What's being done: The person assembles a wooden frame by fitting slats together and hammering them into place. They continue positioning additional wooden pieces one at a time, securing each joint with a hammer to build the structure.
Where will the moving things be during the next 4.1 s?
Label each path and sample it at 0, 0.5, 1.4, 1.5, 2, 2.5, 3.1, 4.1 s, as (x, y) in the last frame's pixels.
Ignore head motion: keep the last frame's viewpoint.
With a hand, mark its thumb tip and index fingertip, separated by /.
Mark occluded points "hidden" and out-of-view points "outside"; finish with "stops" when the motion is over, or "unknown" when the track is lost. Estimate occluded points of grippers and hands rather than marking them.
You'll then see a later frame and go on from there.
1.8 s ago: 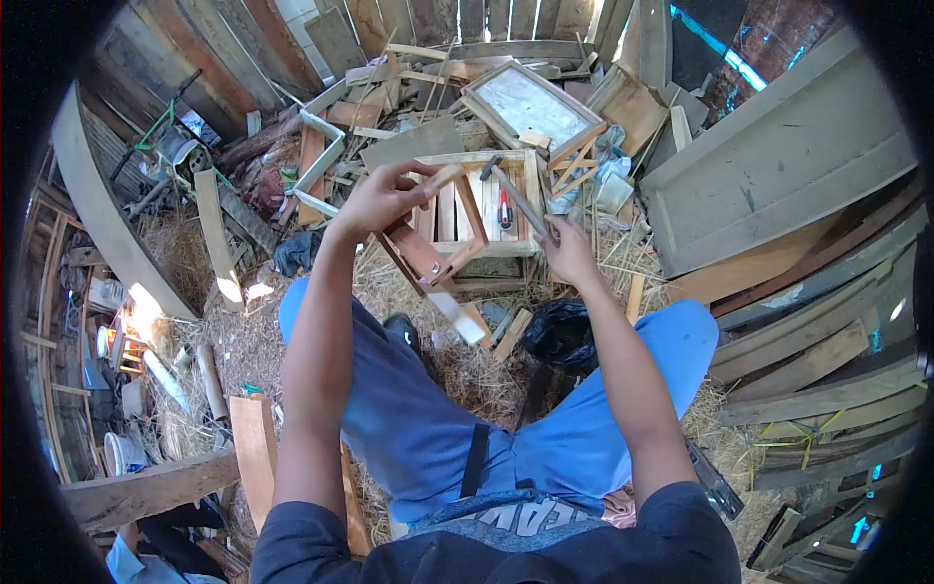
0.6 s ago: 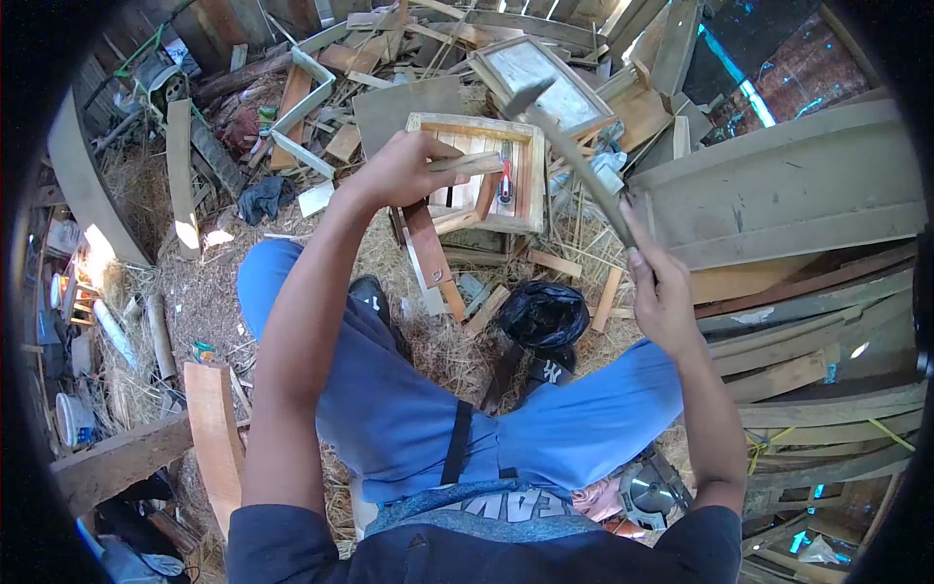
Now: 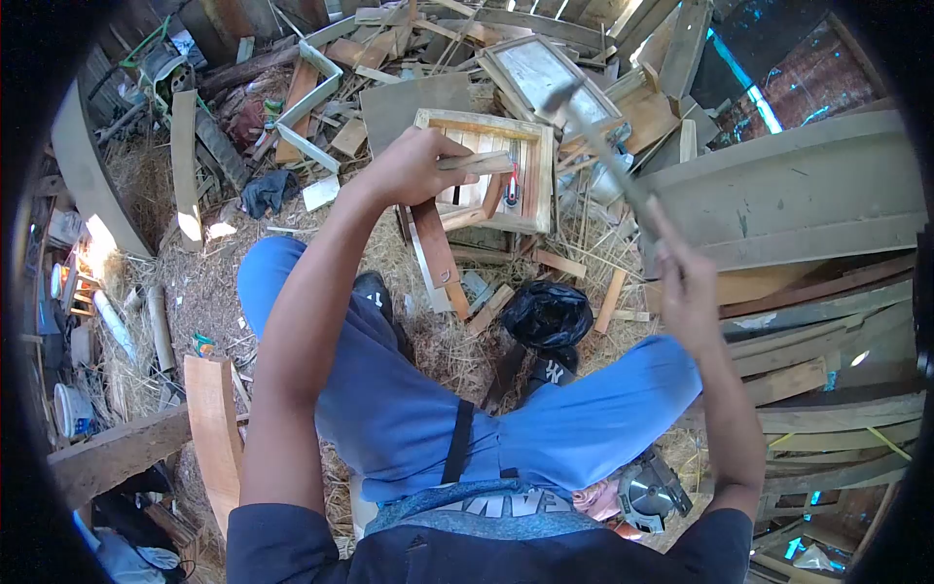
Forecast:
hammer with long wooden handle: (610, 161) (626, 149) (599, 166) (677, 137) (611, 158) (567, 182) (541, 179) (562, 175)
partly assembled wooden slat frame: (452, 213) (454, 215) (456, 214) (456, 215) (455, 211) (487, 164) (492, 149) (570, 157)
left hand: (468, 176)/(468, 155) (469, 178)/(467, 159) (471, 177)/(469, 157) (468, 174)/(469, 155) (468, 169)/(462, 151) (439, 99)/(444, 76) (438, 90)/(447, 75) (527, 172)/(518, 125)
right hand: (659, 251)/(646, 208) (673, 235)/(669, 190) (653, 251)/(643, 206) (680, 233)/(679, 181) (646, 238)/(645, 198) (586, 220)/(590, 191) (569, 189)/(569, 175) (605, 199)/(611, 178)

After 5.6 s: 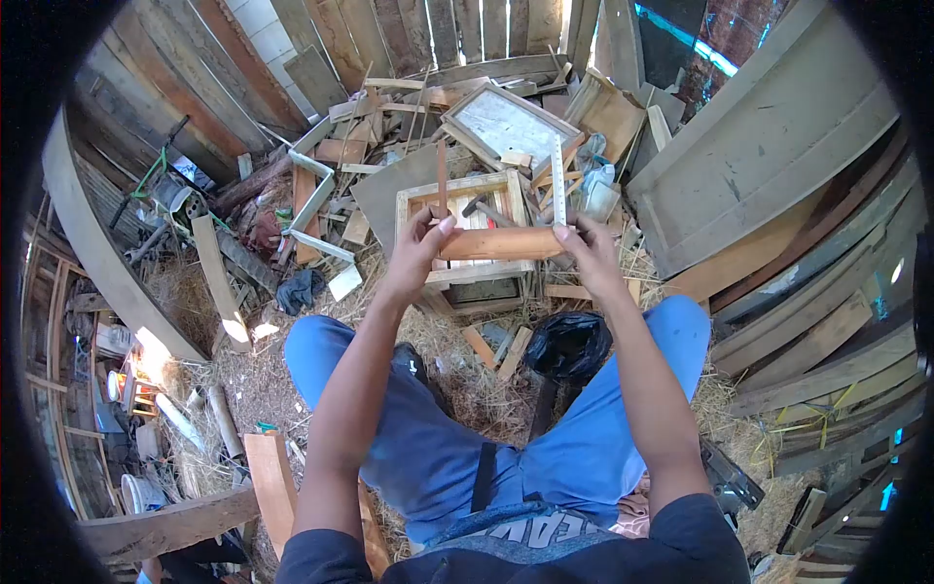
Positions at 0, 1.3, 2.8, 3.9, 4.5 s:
partly assembled wooden slat frame: (502, 234) (507, 255) (520, 252) (520, 268) (518, 268)
left hand: (453, 215)/(455, 216) (410, 203)/(454, 236) (424, 202)/(470, 222) (480, 222)/(478, 206) (488, 235)/(481, 233)
right hand: (555, 224)/(551, 213) (591, 207)/(562, 236) (611, 210)/(583, 250) (593, 210)/(561, 217) (563, 232)/(569, 237)

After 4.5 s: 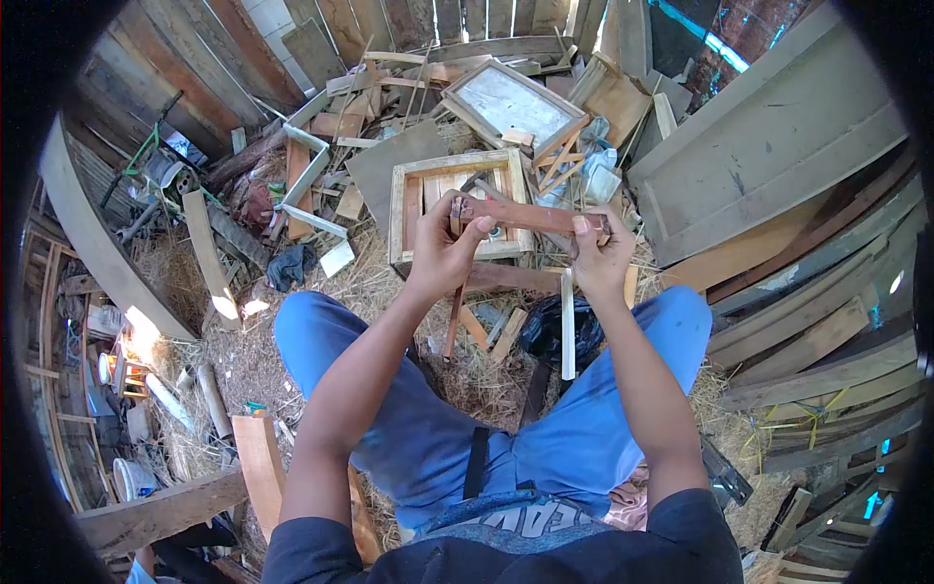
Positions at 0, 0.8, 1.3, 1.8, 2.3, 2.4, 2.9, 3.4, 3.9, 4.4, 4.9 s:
partly assembled wooden slat frame: (520, 248) (513, 238) (516, 240) (511, 259) (514, 253) (518, 246) (515, 238) (512, 239) (489, 218) (513, 218) (502, 219)
left hand: (490, 212)/(483, 210) (467, 207)/(456, 207) (474, 205)/(464, 208) (475, 190)/(475, 215) (468, 184)/(474, 210) (466, 179)/(481, 202) (448, 181)/(473, 195) (446, 181)/(470, 198) (422, 184)/(443, 200) (445, 191)/(452, 192) (456, 210)/(462, 216)
right hand: (568, 213)/(573, 219) (606, 210)/(570, 208) (607, 205)/(574, 209) (590, 196)/(566, 231) (587, 191)/(564, 227) (601, 187)/(572, 220) (588, 191)/(567, 220) (580, 193)/(552, 213) (552, 209)/(536, 200) (573, 199)/(554, 212) (559, 210)/(543, 220)

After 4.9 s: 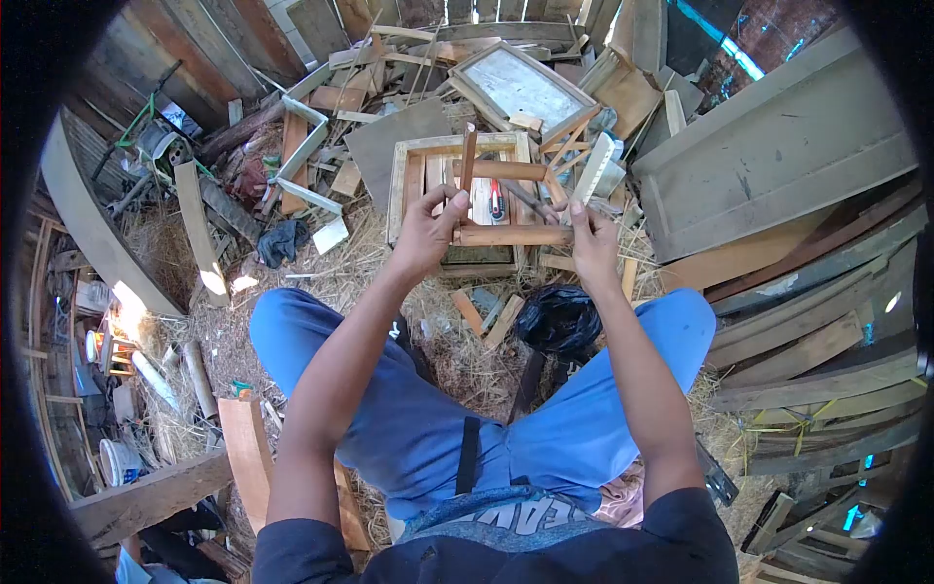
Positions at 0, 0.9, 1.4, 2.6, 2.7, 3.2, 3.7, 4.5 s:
partly assembled wooden slat frame: (511, 203) (473, 200) stops
short light-brown wooden slat: (559, 263) (559, 263) (559, 263) (559, 263) (559, 263) (565, 263) (564, 268) (601, 151)
left hand: (465, 191)/(469, 197) (450, 222)/(446, 200) (441, 217)/(428, 190) (486, 282)/(480, 277) (486, 281)/(481, 276) (488, 279)/(480, 274) (470, 292)/(467, 286) (428, 216)/(403, 186)
right hand: (571, 198)/(553, 207) (517, 216)/(523, 199) (570, 205)/(574, 187) (599, 277)/(599, 260) (593, 279)/(597, 259) (584, 274)/(591, 267) (575, 285)/(576, 276) (648, 161)/(643, 155)

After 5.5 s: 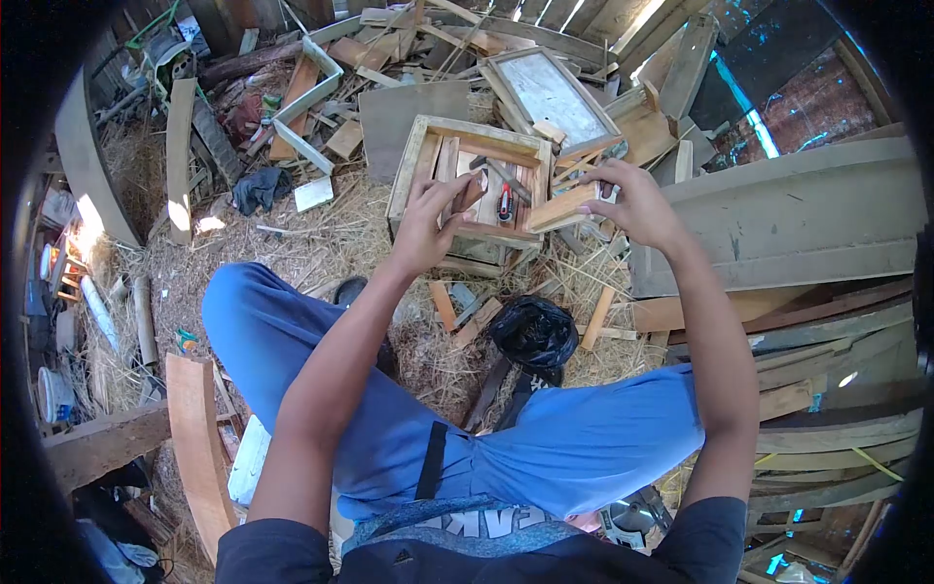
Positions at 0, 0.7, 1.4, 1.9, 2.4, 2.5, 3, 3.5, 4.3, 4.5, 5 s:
short light-brown wooden slat: (563, 207) (558, 214) (560, 214) (561, 184) (574, 172) (574, 172) (588, 151) (569, 186) (552, 218) stops
left hand: (463, 213)/(468, 173) (465, 218)/(472, 174) (465, 218)/(472, 175) (465, 219)/(467, 177) (463, 218)/(464, 179) (462, 219)/(464, 181) (457, 209)/(448, 172) (457, 214)/(447, 178) (401, 183)/(416, 181) (393, 167)/(417, 172) (426, 125)/(424, 130)
right hand: (586, 206)/(587, 177) (586, 222)/(580, 188) (591, 222)/(580, 190) (595, 194)/(595, 164) (601, 180)/(602, 153) (599, 180)/(599, 154) (639, 125)/(638, 136) (566, 199)/(566, 198) (569, 237)/(571, 239) (552, 233)/(555, 233) (541, 234)/(557, 222)

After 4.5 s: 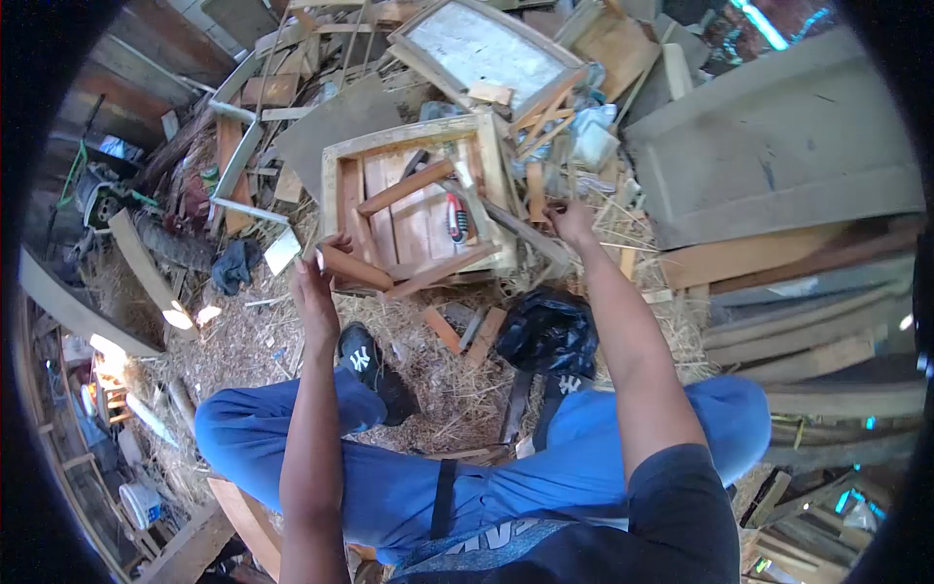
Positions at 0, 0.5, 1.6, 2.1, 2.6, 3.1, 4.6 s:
partly assembled wooden slat frame: (419, 229) (420, 231) (417, 238) (412, 232) (427, 219) (420, 220) (428, 210)
short light-brown wooden slat: (534, 191) (534, 188) (680, 136) (422, 321) (415, 329) (421, 306) (409, 322)
left hand: (295, 254)/(333, 233) (321, 171)/(328, 172) (345, 248)/(359, 244) (380, 255)/(395, 246) (388, 254)/(406, 240) (397, 258)/(404, 242) (409, 270)/(411, 233)
right hand: (542, 206)/(547, 202) (530, 210)/(545, 189) (621, 147)/(619, 124) (422, 312)/(422, 285) (407, 314)/(434, 297) (414, 297)/(440, 288) (403, 329)/(413, 268)

